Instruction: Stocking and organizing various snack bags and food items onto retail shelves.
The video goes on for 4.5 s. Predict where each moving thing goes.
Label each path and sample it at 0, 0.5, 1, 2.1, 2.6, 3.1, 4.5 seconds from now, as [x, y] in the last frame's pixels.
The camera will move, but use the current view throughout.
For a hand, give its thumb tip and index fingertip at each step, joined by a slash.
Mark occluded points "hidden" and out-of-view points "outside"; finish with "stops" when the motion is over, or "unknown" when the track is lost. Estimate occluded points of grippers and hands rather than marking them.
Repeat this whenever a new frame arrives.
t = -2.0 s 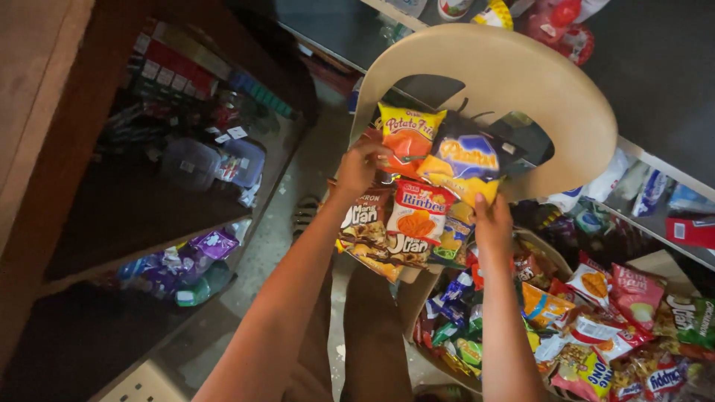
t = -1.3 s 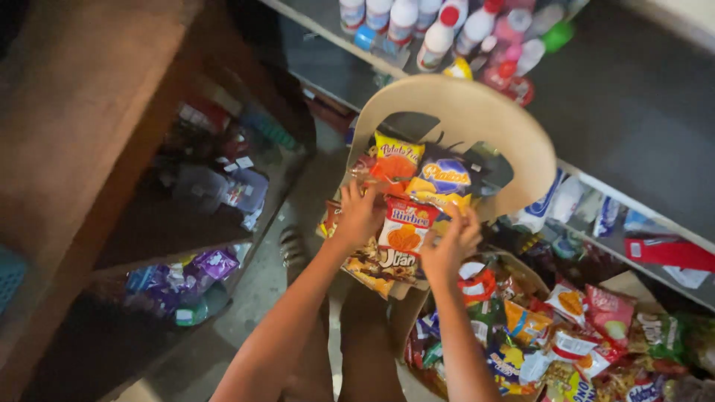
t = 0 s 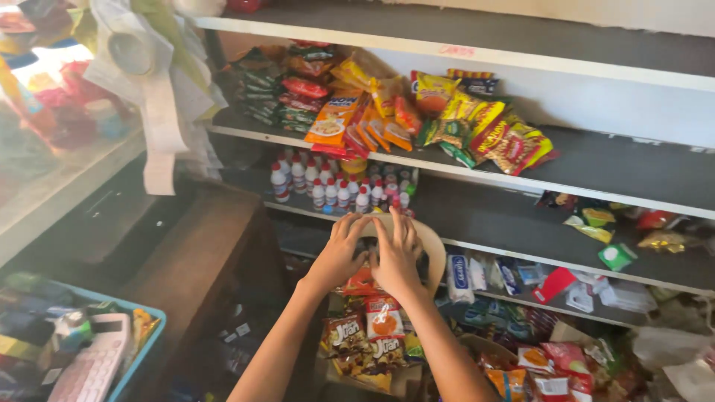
green Nagaraya nut bag: [456, 142] [456, 142] [456, 142] [429, 220] [400, 290] [383, 317] [377, 286]
left hand: [367, 257]/[369, 216] [451, 269]/[456, 232] [465, 238]/[468, 201] [418, 208]/[418, 197] [381, 281]/[386, 287] [372, 312]/[369, 314] [377, 325]/[373, 298]
right hand: [374, 254]/[376, 218] [457, 270]/[461, 234] [470, 226]/[471, 195] [462, 220]/[463, 213] [415, 287]/[413, 290] [396, 313]/[396, 306] [377, 302]/[372, 290]

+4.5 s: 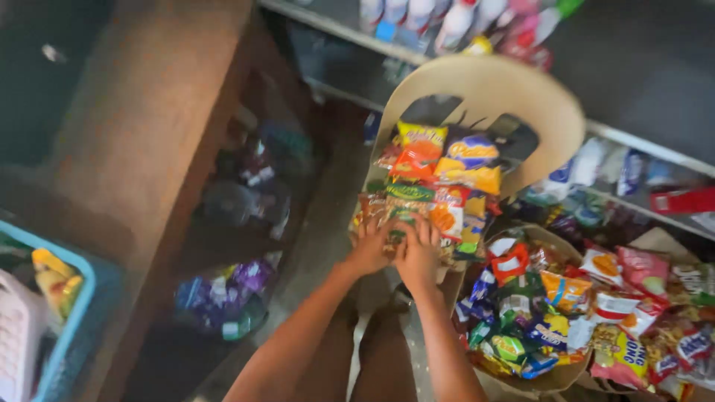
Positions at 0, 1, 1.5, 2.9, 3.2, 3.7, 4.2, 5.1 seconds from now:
green Nagaraya nut bag: [408, 208] hidden hidden [369, 198] stops
green Nagaraya nut bag: outside outside outside [413, 180] [409, 182] hidden hidden [562, 373]
left hand: [396, 259]/[397, 220] [711, 123]/outside [708, 106]/[701, 74] [386, 213]/[381, 183] [393, 229]/[399, 204] [527, 180]/[556, 124] outside outside
right hand: [405, 241]/[402, 222] outside outside [412, 212]/[427, 193] [403, 227]/[405, 201] [539, 182]/[571, 134] outside outside

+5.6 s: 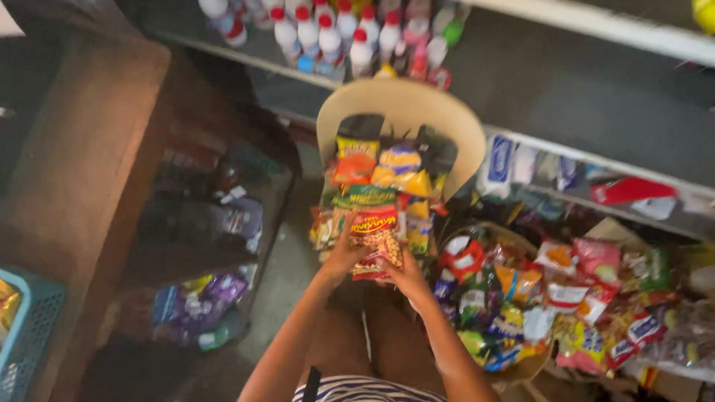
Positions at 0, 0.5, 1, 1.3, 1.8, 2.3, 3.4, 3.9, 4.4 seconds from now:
red Nagaraya nut bag: [374, 240] [364, 216] [367, 207] [366, 209] [366, 205] stops
yellow Nagaraya nut bag: outside outside outside outside outside outside outside [392, 189] [373, 181]
left hand: [372, 246]/[358, 215] [352, 236]/[348, 205] [357, 244]/[359, 217] [355, 249]/[358, 220] [387, 204]/[385, 168] [494, 71]/[514, 19] outside [346, 191]/[348, 179] [352, 196]/[336, 158]
right hand: [380, 258]/[390, 234] [365, 238]/[385, 220] [372, 248]/[373, 221] [375, 246]/[375, 223] [394, 205]/[393, 173] [488, 87]/[517, 27] [562, 66]/[514, 55] [426, 185]/[407, 180] [409, 193]/[411, 178]

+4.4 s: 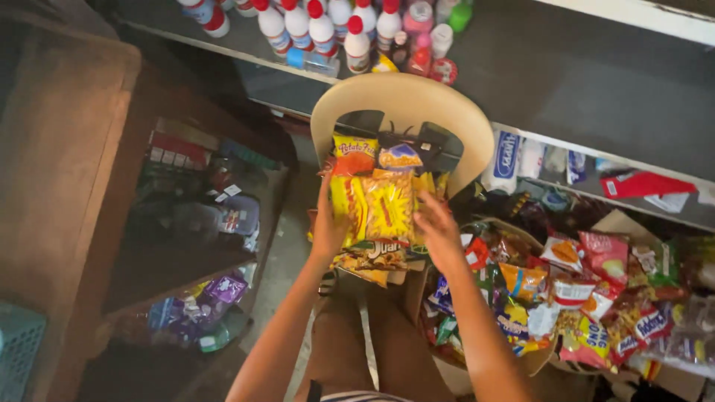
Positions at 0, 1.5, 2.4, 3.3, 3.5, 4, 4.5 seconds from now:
yellow Nagaraya nut bag: [373, 208] [395, 179] [395, 179] [395, 179] [395, 179] [395, 179] hidden
left hand: [349, 217]/[328, 175] [421, 248]/[425, 212] [553, 305]/[573, 260] outside outside outside unknown
right hand: [415, 216]/[418, 196] [425, 248]/[440, 217] [534, 297]/[578, 259] outside outside outside unknown

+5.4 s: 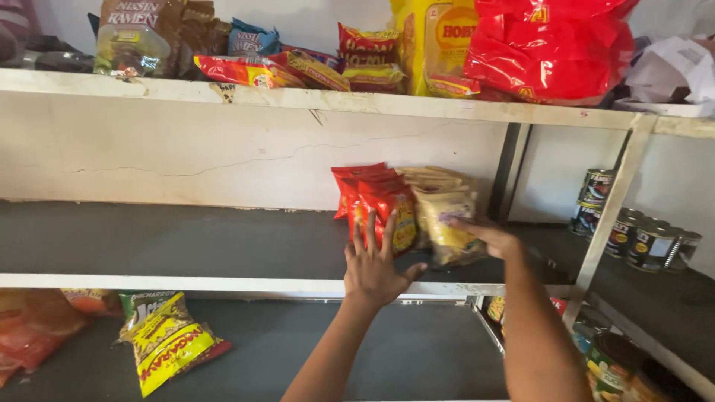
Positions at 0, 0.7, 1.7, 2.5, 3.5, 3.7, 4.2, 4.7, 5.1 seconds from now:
red Spicy Seafood Curls bag: [393, 218] [283, 206] [249, 236] [139, 227] [43, 225] [43, 225] [22, 214] [31, 211] [38, 209]
red Spicy Seafood Curls bag: [366, 203] [232, 193] outside stops
red Spicy Seafood Curls bag: [355, 194] [254, 165] [47, 172] stops
red Spicy Seafood Curls bag: [346, 185] [301, 161] [116, 155] stops
beige Potato Fries bag: [449, 224] [345, 204] [323, 202] [250, 213] [131, 205] [115, 208] [115, 191] [124, 191] [132, 190]
beige Potato Fries bag: hidden [466, 197] hidden [327, 186] [262, 210] [209, 204] [157, 198] [144, 195] [144, 195]
beige Potato Fries bag: hidden [352, 181] [276, 198] [120, 172] stops
beige Potato Fries bag: hidden [413, 197] [290, 169] [116, 160] stops
left hand: [425, 268]/[391, 208] [370, 248]/[368, 190] [358, 233]/[348, 193] [187, 235]/[187, 210] [138, 225]/[151, 210] [127, 227]/[141, 205] [85, 241]/[80, 205] [77, 240]/[80, 212] [83, 240]/[90, 213]
right hand: [454, 221]/[456, 211] [451, 188]/[482, 179] [352, 218]/[355, 209] [245, 203]/[292, 190] [274, 227]/[270, 205] [219, 222]/[215, 209] [116, 211]/[170, 205] [131, 212]/[176, 199] [138, 217]/[175, 212]

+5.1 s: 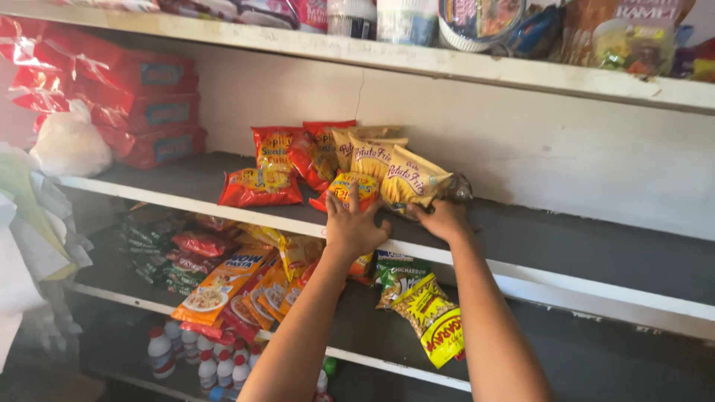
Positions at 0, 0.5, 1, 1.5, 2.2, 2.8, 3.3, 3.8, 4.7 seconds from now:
red Spicy Seafood Curls bag: [350, 191] [356, 190] [359, 187] [355, 185] [328, 197] [264, 328] outside [264, 397] hidden
beige Potato Fries bag: [413, 180] [411, 178] [430, 187] [421, 179] [397, 178] hidden hidden hidden hidden
left hand: [388, 226]/[381, 199] [385, 221]/[385, 201] [379, 218]/[382, 197] [372, 218]/[378, 177] [324, 193]/[335, 148] [231, 306]/[236, 258] outside outside/[258, 394] [262, 374]/[264, 340]
right hand: [409, 207]/[426, 203] [410, 212]/[447, 172] [428, 200]/[438, 194] [428, 208]/[426, 201] [364, 201]/[378, 171] [337, 280]/[333, 266] outside outside/[271, 399] [261, 373]/[267, 344]

